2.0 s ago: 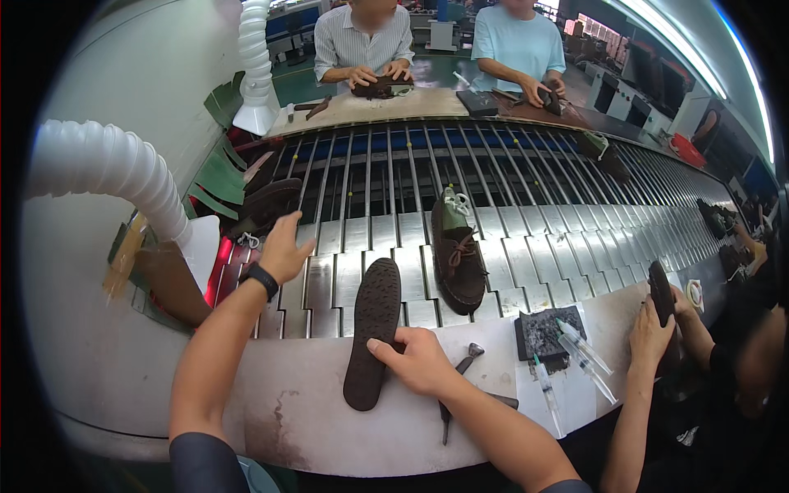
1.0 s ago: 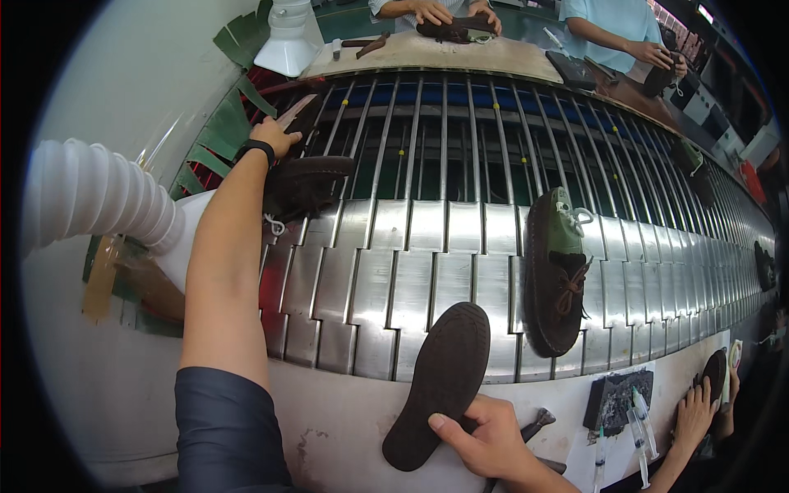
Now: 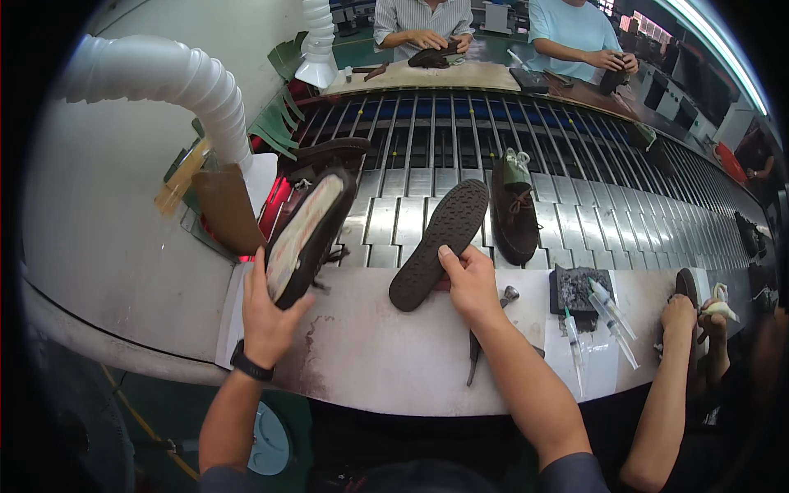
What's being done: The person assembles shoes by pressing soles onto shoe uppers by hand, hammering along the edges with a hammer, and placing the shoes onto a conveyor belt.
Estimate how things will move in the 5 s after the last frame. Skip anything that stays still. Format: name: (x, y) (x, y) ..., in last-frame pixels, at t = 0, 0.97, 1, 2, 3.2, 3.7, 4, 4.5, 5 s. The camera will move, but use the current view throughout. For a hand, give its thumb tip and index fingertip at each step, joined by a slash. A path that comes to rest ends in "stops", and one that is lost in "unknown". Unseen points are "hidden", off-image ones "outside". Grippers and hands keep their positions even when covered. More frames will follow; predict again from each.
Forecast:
dark brown rubber sole: (440, 244) (459, 353) (457, 353) (457, 351) (371, 394) (346, 399) (341, 399) (336, 408) (328, 417)
brown laced shoe upper on green last: (308, 237) (376, 381) (376, 381) (369, 380) (193, 418) (218, 401) (214, 396) (250, 381) (249, 383)
left hand: (307, 295)/(259, 245) (384, 440)/(390, 429) (383, 439)/(389, 429) (377, 433)/(387, 428) (271, 430)/(353, 310) (325, 441)/(354, 339) (321, 439)/(350, 338) (297, 415)/(346, 340) (282, 375)/(325, 360)
right hand: (442, 242)/(433, 249) (482, 348)/(465, 326) (482, 349)/(466, 326) (487, 354)/(467, 331) (367, 424)/(365, 391) (363, 426)/(362, 403) (358, 429)/(357, 403) (357, 422)/(354, 400) (343, 429)/(342, 405)

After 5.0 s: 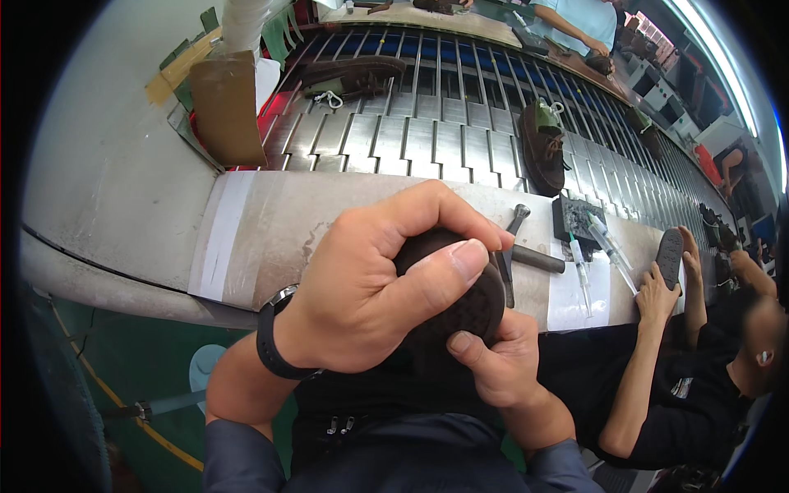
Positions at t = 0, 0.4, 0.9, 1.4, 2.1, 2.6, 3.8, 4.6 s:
dark brown rubber sole: (459, 314) (473, 221) (473, 217) (466, 215) (408, 254) (336, 312) (288, 294) (335, 288)
brown laced shoe upper on green last: (425, 265) (422, 229) (418, 231) (411, 233) (361, 255) (323, 265) (289, 260) (350, 251)
left hand: (466, 249)/(486, 237) (435, 88)/(487, 119) (450, 109)/(480, 113) (440, 112)/(470, 106) (351, 195)/(395, 152) (280, 283)/(294, 232) (276, 263)/(239, 226) (306, 298)/(286, 274)
right hand: (449, 336)/(436, 310) (492, 227)/(461, 216) (492, 209)/(462, 197) (484, 214)/(459, 197) (422, 281)/(414, 266) (357, 325)/(371, 321) (300, 310)/(321, 317) (349, 282)/(374, 276)

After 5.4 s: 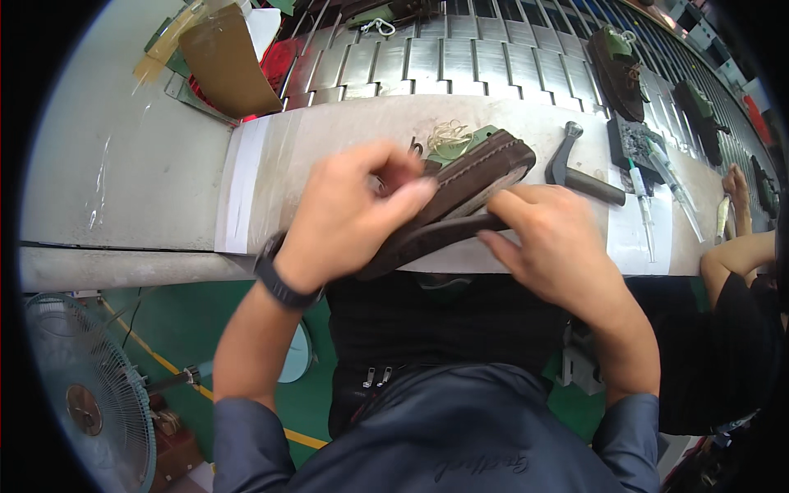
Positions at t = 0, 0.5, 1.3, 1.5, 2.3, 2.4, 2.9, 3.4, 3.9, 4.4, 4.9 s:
dark brown rubber sole: (438, 237) (476, 204) (399, 190) (393, 186) (379, 219) (376, 234) (332, 311) (304, 334) (330, 312) (373, 277) (381, 265)
brown laced shoe upper on green last: (450, 185) (424, 163) (325, 165) (333, 159) (332, 190) (335, 208) (325, 251) (295, 272) (320, 266) (366, 239) (371, 232)
left hand: (429, 196)/(417, 171) (442, 102)/(437, 35) (428, 264)/(350, 66) (430, 265)/(351, 64) (402, 282)/(334, 108) (388, 303)/(319, 124) (307, 337)/(281, 241) (298, 359)/(269, 285) (292, 317)/(295, 269) (350, 291)/(349, 231) (361, 278)/(356, 243)
right hand: (490, 231)/(506, 218) (479, 191)/(533, 99) (394, 236)/(387, 176) (394, 230)/(389, 168) (391, 251)/(363, 220) (390, 263)/(360, 240) (353, 324)/(347, 283) (325, 324)/(308, 312) (355, 308)/(341, 277) (408, 265)/(408, 235) (399, 263)/(401, 233)

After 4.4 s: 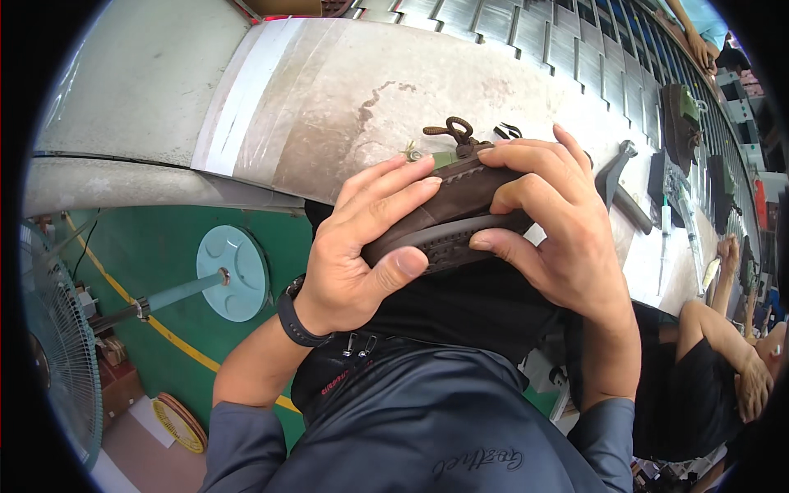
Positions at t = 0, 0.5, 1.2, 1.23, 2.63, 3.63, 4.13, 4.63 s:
dark brown rubber sole: (454, 242) (466, 231) (479, 231) (480, 230) (528, 198) (519, 199) (512, 199) (513, 196)
brown laced shoe upper on green last: (456, 195) (463, 189) (475, 185) (475, 184) (496, 183) (490, 183) (488, 184) (493, 177)
left hand: (430, 255)/(434, 179) (433, 239)/(439, 196) (452, 240)/(455, 194) (452, 239)/(455, 194) (500, 225)/(507, 108) (512, 211)/(498, 103) (512, 203)/(502, 97) (504, 206)/(498, 97)
right hand: (487, 237)/(511, 206) (481, 232)/(509, 203) (494, 229)/(520, 205) (495, 228)/(519, 205) (533, 54)/(531, 103) (500, 68)/(518, 81) (488, 75)/(501, 86) (504, 66)/(505, 88)

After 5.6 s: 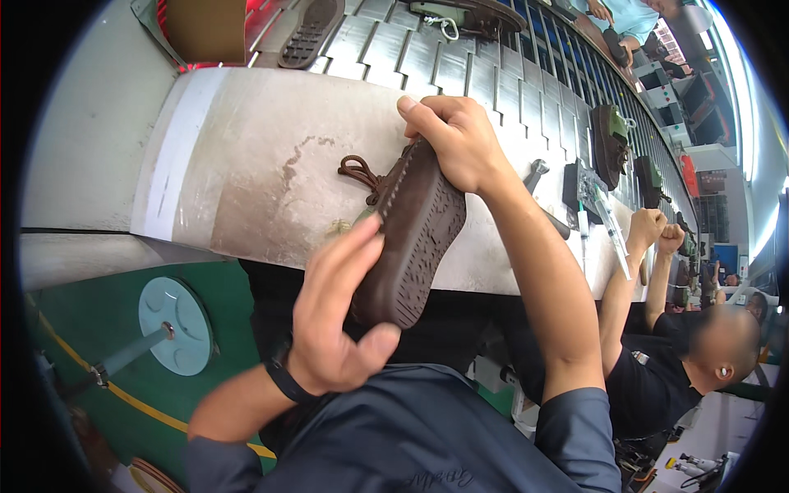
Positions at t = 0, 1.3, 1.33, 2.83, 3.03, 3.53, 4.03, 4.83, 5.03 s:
dark brown rubber sole: (429, 237) (456, 228) (455, 228) (453, 219) (452, 218) (451, 218) (449, 224) (469, 226) (492, 239)
brown laced shoe upper on green last: (392, 222) (415, 232) (415, 233) (420, 231) (419, 230) (419, 227) (416, 233) (432, 243) (453, 253)
left hand: (403, 326)/(362, 222) (423, 97)/(412, 124) (423, 97)/(411, 125) (426, 103)/(408, 141) (421, 106)/(403, 143) (422, 107)/(403, 141) (418, 113)/(425, 131) (446, 114)/(454, 124) (490, 134)/(480, 139)
right hand: (397, 101)/(412, 129) (463, 278)/(476, 283) (462, 279)/(475, 283) (422, 303)/(471, 228) (429, 304)/(473, 229) (424, 300)/(468, 224) (450, 229)/(482, 203) (480, 150)/(473, 120) (498, 153)/(471, 147)

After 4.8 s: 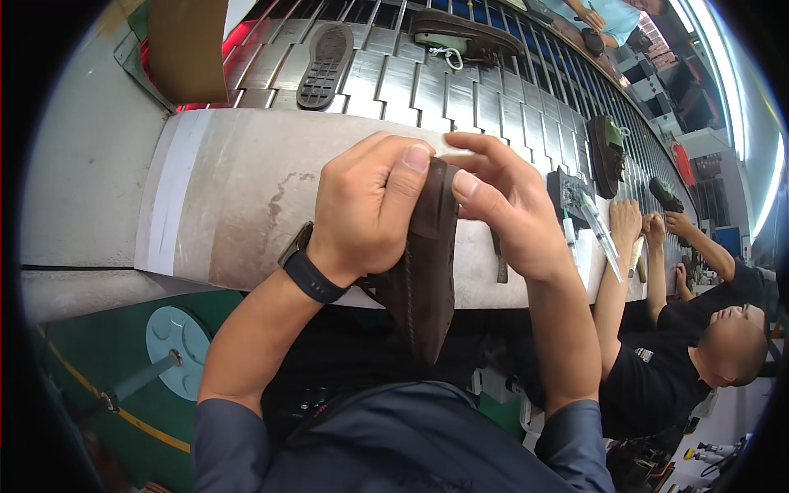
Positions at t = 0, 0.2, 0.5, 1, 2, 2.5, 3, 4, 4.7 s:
dark brown rubber sole: (448, 246) (470, 257) (480, 271) (450, 258) (435, 252) (433, 245) (428, 243) (474, 256) (502, 255)
brown laced shoe upper on green last: (413, 265) (433, 274) (447, 280) (416, 260) (401, 261) (400, 254) (395, 258) (423, 264) (455, 261)
cobbler's hammer: (502, 253) (502, 253) (502, 253) (502, 253) (512, 384) (530, 347) (526, 239) (536, 279) (571, 346)
left hand: (414, 143)/(427, 150) (457, 158)/(451, 163) (472, 162)/(465, 165) (421, 130)/(424, 143) (403, 144)/(383, 140) (403, 146)/(381, 141) (401, 154)/(383, 141) (464, 165)/(434, 121) (476, 328)/(512, 196)
right hand: (450, 174)/(447, 143) (468, 175)/(446, 170) (483, 186)/(457, 169) (453, 159)/(433, 154) (481, 385)/(488, 356) (492, 345)/(491, 318) (468, 243)/(464, 242) (586, 275)/(530, 230) (603, 390)/(599, 314)

